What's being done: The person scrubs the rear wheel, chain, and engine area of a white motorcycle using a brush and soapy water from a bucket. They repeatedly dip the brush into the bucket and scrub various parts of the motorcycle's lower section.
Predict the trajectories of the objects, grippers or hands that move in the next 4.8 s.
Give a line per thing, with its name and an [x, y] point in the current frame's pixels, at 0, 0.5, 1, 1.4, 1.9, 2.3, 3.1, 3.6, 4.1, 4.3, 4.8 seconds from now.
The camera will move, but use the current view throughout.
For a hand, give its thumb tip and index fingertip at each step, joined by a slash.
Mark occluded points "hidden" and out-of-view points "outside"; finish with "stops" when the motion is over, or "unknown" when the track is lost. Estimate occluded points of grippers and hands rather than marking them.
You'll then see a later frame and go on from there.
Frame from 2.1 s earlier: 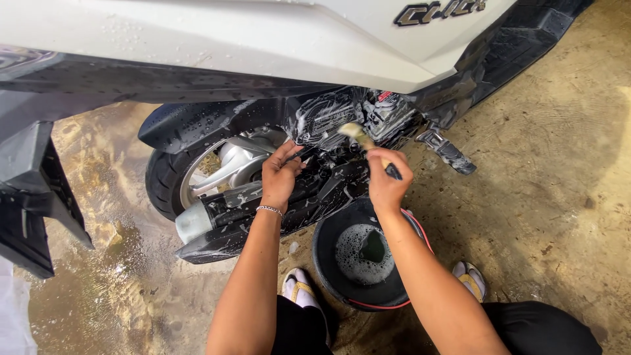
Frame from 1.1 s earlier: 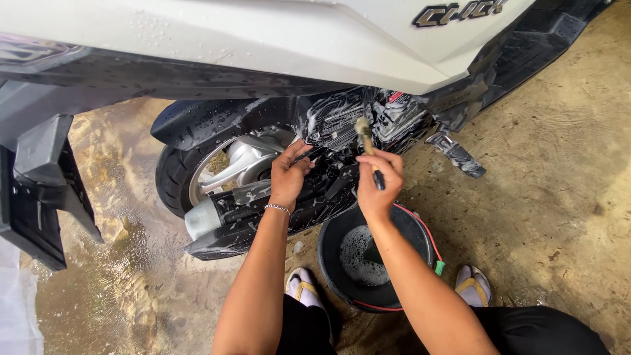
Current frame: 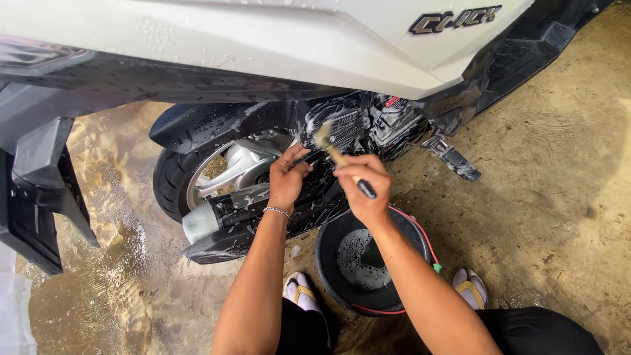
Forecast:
wooden paintbrush with black handle tip: [344, 164] [365, 141] [350, 149] [343, 151] [370, 133] [363, 135] [345, 166] [369, 162] [358, 172] [361, 168] [373, 160]
right hand: [337, 169]/[336, 171] [358, 148]/[356, 149] [345, 152]/[344, 154] [341, 156]/[338, 158] [366, 139]/[361, 139] [360, 138]/[357, 141] [338, 168]/[339, 171] [364, 166]/[362, 165] [357, 174]/[355, 174] [354, 169]/[352, 169] [368, 162]/[368, 157]

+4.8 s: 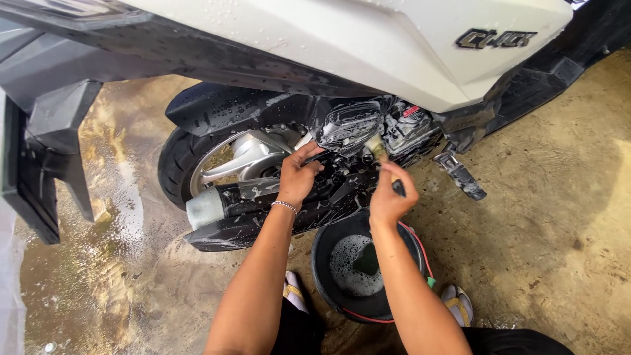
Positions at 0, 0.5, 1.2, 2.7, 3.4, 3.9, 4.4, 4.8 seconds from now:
wooden paintbrush with black handle tip: [386, 166] [355, 176] [353, 173] [382, 137] [410, 130] [405, 146] [395, 148] [397, 150]
right hand: [381, 167]/[383, 163] [348, 177]/[351, 179] [348, 172]/[347, 174] [375, 136]/[372, 138] [405, 134]/[402, 132] [404, 147]/[401, 142] [392, 151]/[388, 149] [394, 149]/[390, 148]

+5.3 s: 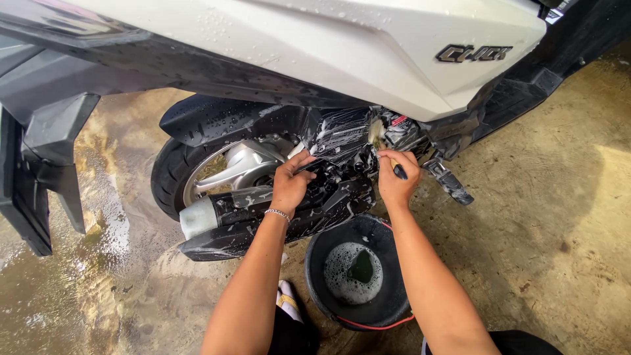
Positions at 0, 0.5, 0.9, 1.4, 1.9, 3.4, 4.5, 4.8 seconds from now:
wooden paintbrush with black handle tip: [387, 153] [392, 145] [391, 140] [391, 143] [388, 148] [345, 153] [331, 144] [328, 141]
left hand: [306, 177]/[307, 152] [306, 177]/[306, 152] [307, 178]/[307, 152] [306, 177]/[305, 152] [307, 177]/[307, 152] [307, 162]/[307, 140] [309, 166]/[311, 141] [311, 168]/[312, 141]
right hand: [384, 157]/[379, 153] [387, 146]/[387, 142] [383, 141]/[377, 140] [384, 143]/[380, 141] [381, 153]/[381, 149] [343, 157]/[333, 155] [330, 148]/[320, 146] [327, 146]/[318, 142]

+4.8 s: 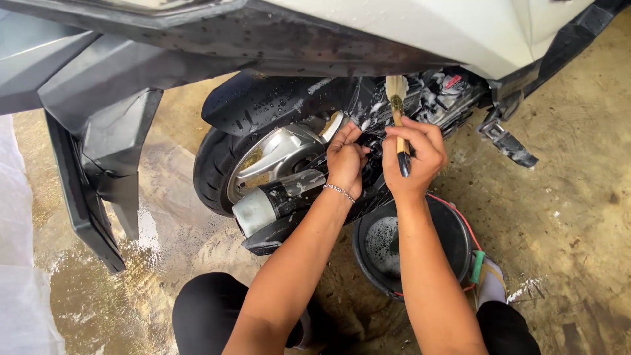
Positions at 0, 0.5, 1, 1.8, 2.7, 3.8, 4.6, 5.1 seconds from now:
wooden paintbrush with black handle tip: [400, 126] [406, 140] [389, 151] [373, 147] [368, 148] [434, 171] [412, 230] [406, 228]
left hand: [359, 156]/[355, 124] [359, 153]/[358, 121] [348, 153]/[355, 118] [346, 149]/[353, 114] [347, 148]/[355, 113] [351, 144]/[353, 108] stops
right hand: [398, 132]/[389, 128] [404, 149]/[394, 144] [385, 161]/[374, 158] [366, 159]/[358, 160] [363, 159]/[357, 159] [436, 178]/[433, 172] [413, 234]/[409, 230] [406, 230]/[403, 226]

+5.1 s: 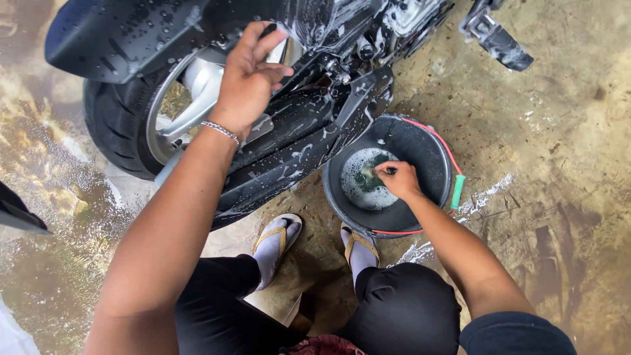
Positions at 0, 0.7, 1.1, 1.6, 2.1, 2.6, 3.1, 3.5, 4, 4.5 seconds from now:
wooden paintbrush with black handle tip: [381, 171] [422, 78] [234, 86] [248, 91] [245, 94] [261, 92] [273, 72] [262, 99] [281, 88] [285, 82]
left hand: [275, 79]/[271, 23] [277, 68]/[272, 5] [266, 89]/[261, 30] [269, 107]/[265, 43] [266, 96]/[262, 40] [277, 97]/[267, 43] [271, 107]/[268, 47] [264, 110]/[264, 51] [265, 113]/[265, 53] [266, 114]/[266, 56]
right hand: [380, 174]/[377, 169] [417, 83]/[442, 85] [235, 105]/[230, 104] [248, 106]/[245, 106] [245, 106]/[246, 110] [256, 106]/[271, 109] [269, 87]/[273, 93] [260, 111]/[264, 115] [274, 104]/[282, 105] [287, 94]/[285, 102]

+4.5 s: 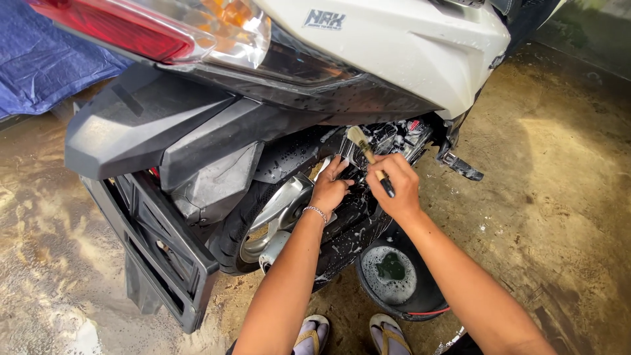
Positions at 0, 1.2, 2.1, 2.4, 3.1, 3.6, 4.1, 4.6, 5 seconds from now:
wooden paintbrush with black handle tip: [372, 161] [359, 176] [361, 178] [366, 172] [361, 177] [405, 182] [402, 180] [401, 182] [396, 180]
left hand: [343, 188]/[336, 157] [340, 189]/[333, 160] [341, 190]/[334, 159] [341, 189]/[333, 159] [341, 191]/[334, 159] [339, 191]/[332, 159] [338, 192]/[331, 161] [345, 196]/[336, 167] [347, 183]/[352, 175]
right hand: [372, 167]/[372, 171] [359, 184]/[361, 185] [362, 181]/[363, 183] [366, 174]/[366, 178] [359, 182]/[360, 185] [404, 184]/[409, 186] [402, 181]/[408, 181] [403, 177]/[408, 178] [397, 178]/[401, 179]

